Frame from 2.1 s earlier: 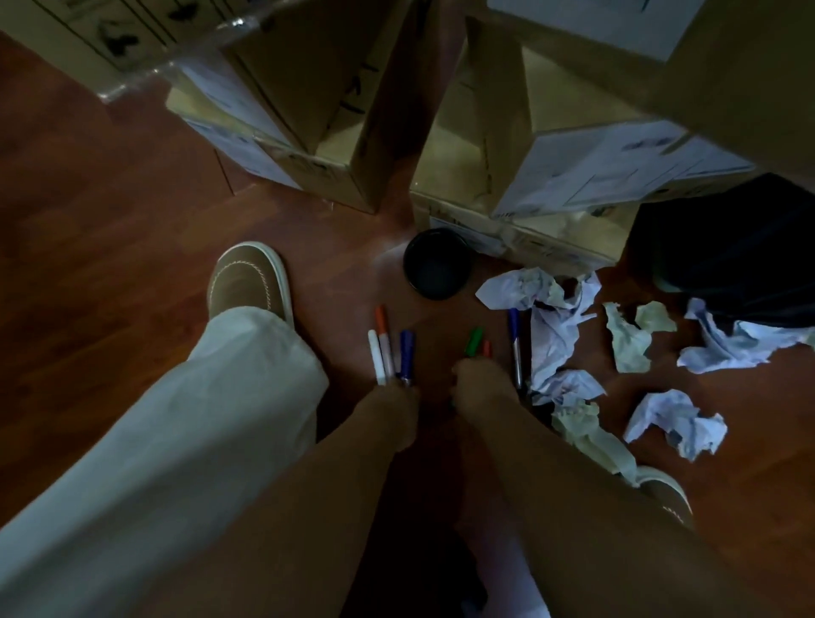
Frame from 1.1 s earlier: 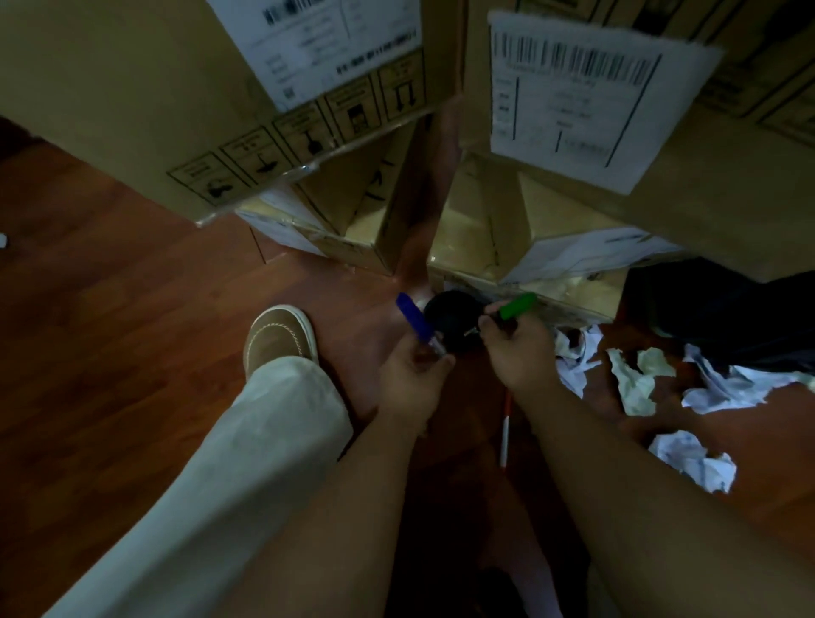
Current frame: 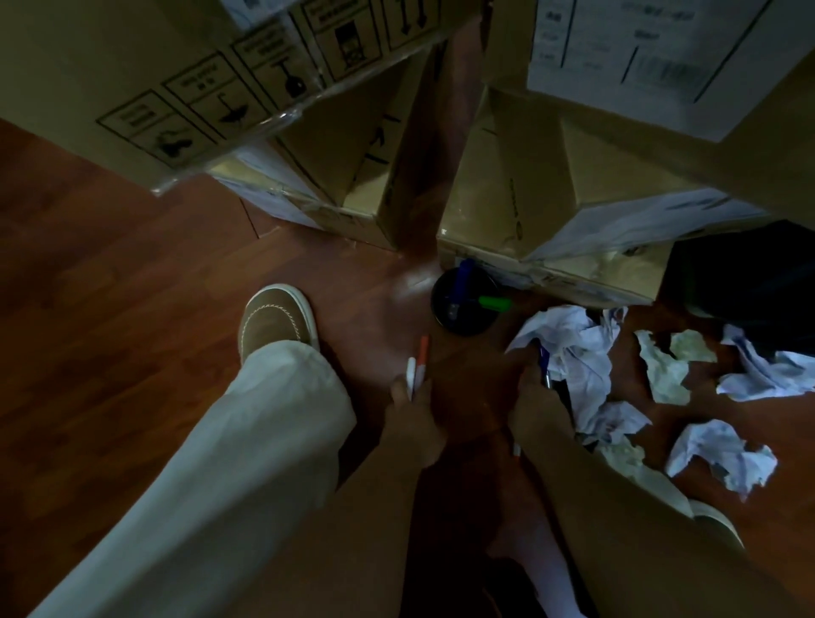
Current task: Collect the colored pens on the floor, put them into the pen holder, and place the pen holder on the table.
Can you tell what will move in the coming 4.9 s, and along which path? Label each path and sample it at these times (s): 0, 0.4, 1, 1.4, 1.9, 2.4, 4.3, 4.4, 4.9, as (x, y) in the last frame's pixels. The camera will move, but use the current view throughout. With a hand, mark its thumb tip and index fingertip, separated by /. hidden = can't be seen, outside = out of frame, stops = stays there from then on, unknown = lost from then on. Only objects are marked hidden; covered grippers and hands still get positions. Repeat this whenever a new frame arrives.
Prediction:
black mesh pen holder: (465, 301) (465, 301) (465, 301) (465, 301) (465, 301) (465, 301) (481, 317) (489, 329) outside
orange-capped marker: (422, 364) (409, 365) (411, 290) (475, 294) stops
red-capped pen: (516, 443) (504, 406) (526, 301) (492, 304) stops
white pen with lime tip: (410, 378) (410, 378) (410, 378) (410, 378) (410, 378) (500, 402) (481, 308) stops
slim blue-capped pen: (545, 370) (545, 370) (545, 370) (545, 370) (545, 370) (565, 388) (494, 329) stops
left hand: (439, 424)/(427, 374) (404, 407)/(404, 362) (447, 315)/(448, 308) (441, 293)/(437, 270) (523, 480)/(550, 434) (503, 449)/(501, 413) (442, 338)/(449, 300) (446, 363)/(450, 318) outside
right hand: (520, 395)/(534, 363) (499, 410)/(512, 371) (513, 304)/(525, 300) (537, 362)/(535, 343) (573, 392)/(557, 385) (562, 412)/(551, 399) (496, 341)/(486, 314) (517, 362)/(501, 337) outside

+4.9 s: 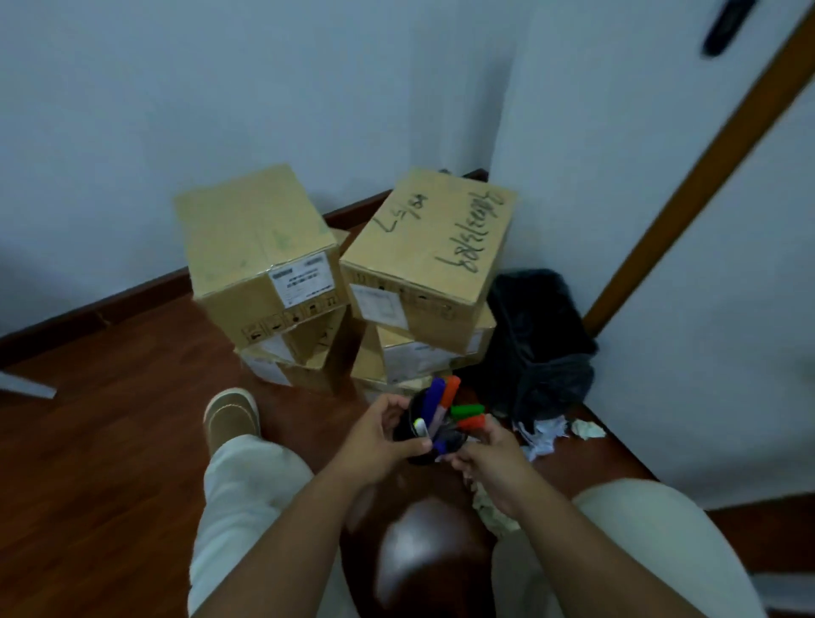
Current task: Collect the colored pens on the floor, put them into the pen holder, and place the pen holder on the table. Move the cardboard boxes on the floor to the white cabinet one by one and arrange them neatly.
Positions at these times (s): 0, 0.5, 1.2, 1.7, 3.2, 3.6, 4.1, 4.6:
black mesh pen holder: (436, 429) (791, 474) hidden hidden outside outside outside outside
left hand: (426, 456)/(409, 421) (764, 516)/(733, 413) unknown
right hand: (456, 459)/(446, 425) (777, 510)/(791, 435) unknown

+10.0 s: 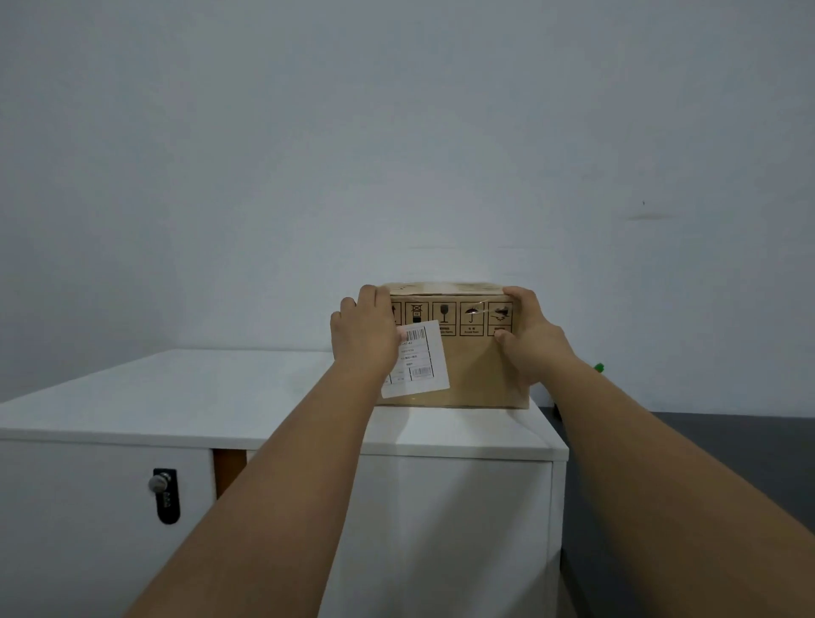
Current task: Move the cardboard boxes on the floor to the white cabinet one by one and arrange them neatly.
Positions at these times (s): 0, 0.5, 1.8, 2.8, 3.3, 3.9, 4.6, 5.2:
cardboard box with plain top and large white labels: hidden hidden outside outside outside (221, 393) (303, 345) (288, 352)
left hand: (402, 325)/(382, 287) (351, 405)/(309, 348) outside unknown
right hand: (505, 328)/(507, 289) (508, 361)/(529, 302) outside outside outside/(73, 495) (270, 349)/(294, 286) (352, 306)/(349, 276) outside

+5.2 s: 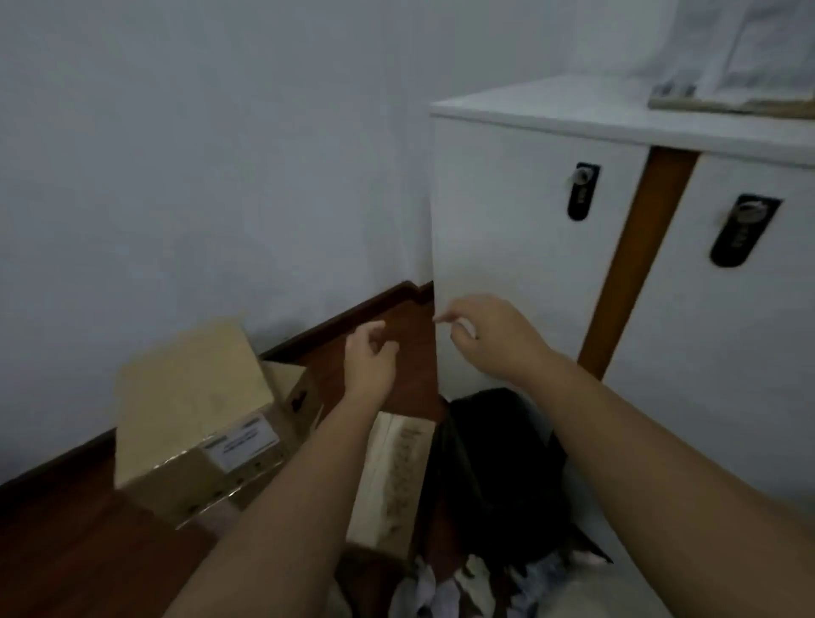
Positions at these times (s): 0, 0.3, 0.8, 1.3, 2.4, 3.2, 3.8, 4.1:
cardboard box with torn top: (392, 484) (392, 484) (361, 482) (348, 472) (369, 14) (537, 55) (572, 24) (547, 33)
left hand: (391, 341)/(386, 325) (322, 499)/(312, 491) (330, 543)/(302, 525) (316, 473)/(295, 473) (271, 113)/(237, 101) (530, 24)/outside (683, 38)/outside (686, 49)/outside
right hand: (456, 328)/(437, 322) (392, 492)/(386, 493) (390, 548)/(397, 558) (401, 465)/(402, 458) (448, 98)/outside outside outside outside

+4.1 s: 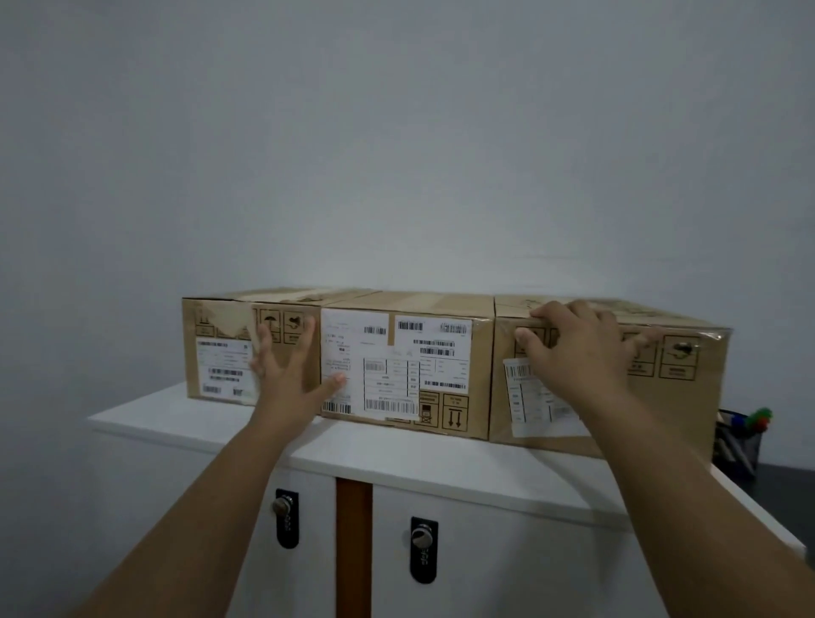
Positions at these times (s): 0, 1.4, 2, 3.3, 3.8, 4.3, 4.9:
cardboard box with green tape marks: hidden hidden hidden (403, 166) (592, 232) (559, 240) (592, 241)
right hand: (520, 325)/(532, 319) outside unknown

